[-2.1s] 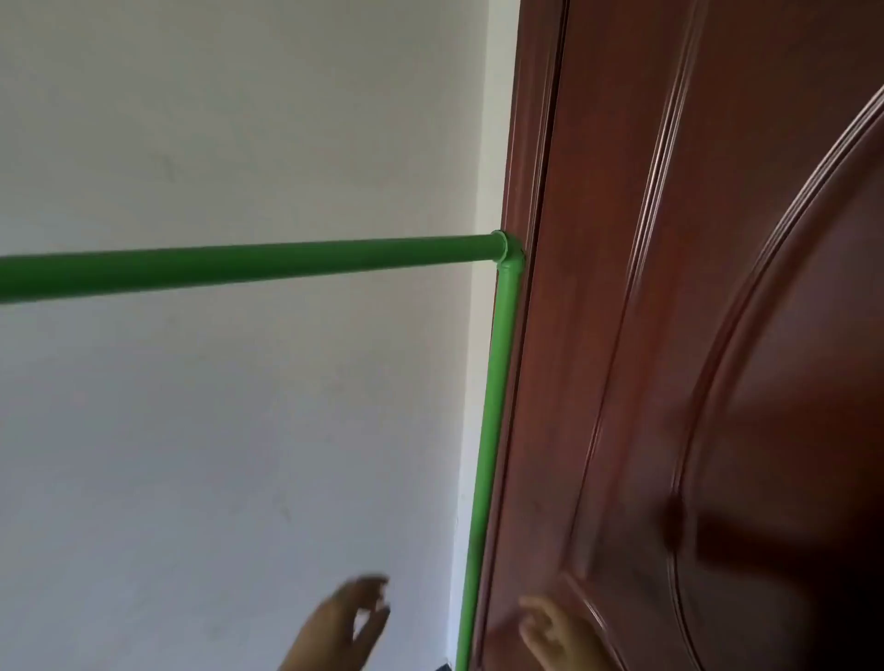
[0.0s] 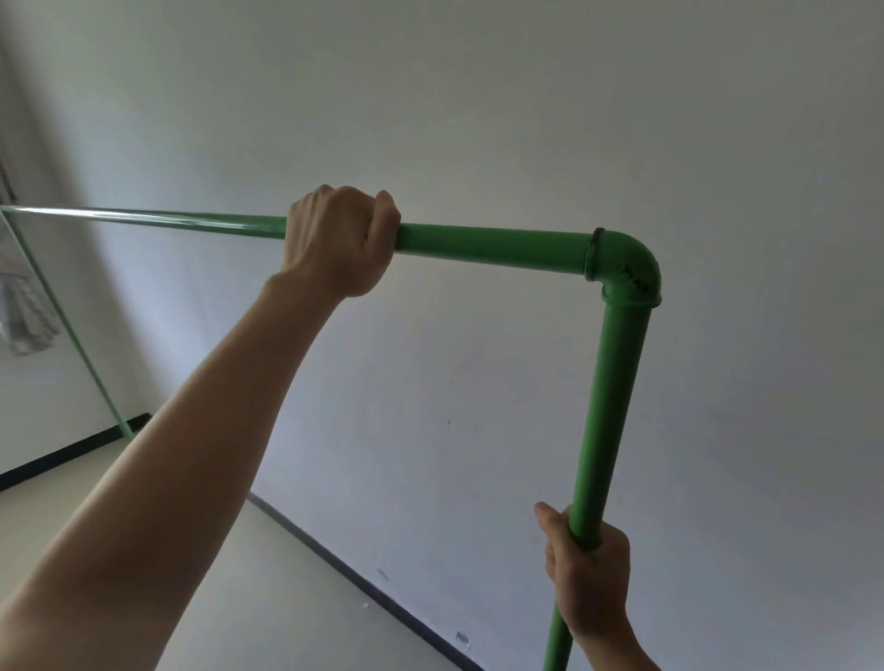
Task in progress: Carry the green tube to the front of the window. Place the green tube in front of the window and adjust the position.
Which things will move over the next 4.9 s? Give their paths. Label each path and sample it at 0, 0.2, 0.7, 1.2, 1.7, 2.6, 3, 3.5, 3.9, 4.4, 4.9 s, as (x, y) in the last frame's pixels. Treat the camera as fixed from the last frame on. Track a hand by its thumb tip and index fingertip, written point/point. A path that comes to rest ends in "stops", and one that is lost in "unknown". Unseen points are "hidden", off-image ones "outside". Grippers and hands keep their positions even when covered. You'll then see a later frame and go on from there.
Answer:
green tube frame: (228, 224) (166, 228) outside outside (3, 219) outside outside outside outside outside outside
left hand: (376, 188)/(354, 242) (318, 192)/(302, 249) (139, 191)/(147, 241) (22, 195)/(29, 240) (91, 203)/(86, 230) outside outside outside outside outside outside
right hand: (528, 475)/(558, 521) (494, 511)/(519, 547) (350, 462)/(374, 493) (246, 416)/(264, 441) (232, 365)/(247, 375) (103, 328)/(118, 333) (89, 313)/(107, 323) (65, 304)/(82, 313) (19, 301)/(36, 312) (5, 290)/(23, 299) (21, 278)/(33, 282)

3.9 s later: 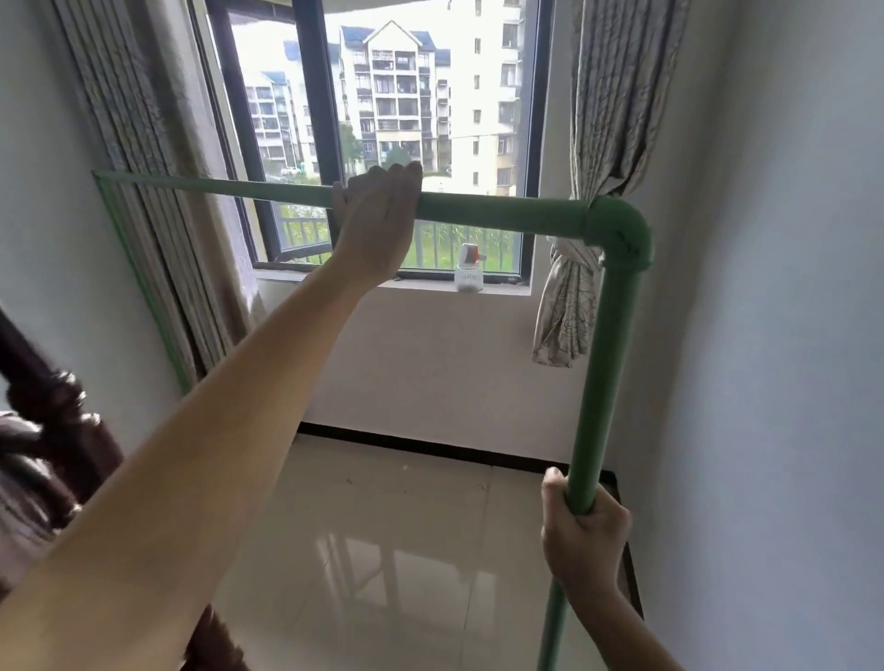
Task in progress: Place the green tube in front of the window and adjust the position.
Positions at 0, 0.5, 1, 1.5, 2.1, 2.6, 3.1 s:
green tube frame: (283, 192) (390, 177) (456, 173) (463, 167) (485, 165) stops
left hand: (392, 162)/(395, 203) (447, 160)/(445, 189) (505, 162)/(499, 170) (546, 163)/(522, 172) (551, 165)/(526, 168) (555, 163)/(530, 167) (548, 169)/(529, 167)
right hand: (548, 471)/(567, 525) (549, 360)/(566, 389) (586, 308)/(597, 326) (594, 261)/(594, 283) (585, 243)/(589, 258) (590, 246)/(591, 257) (595, 222)/(603, 217)

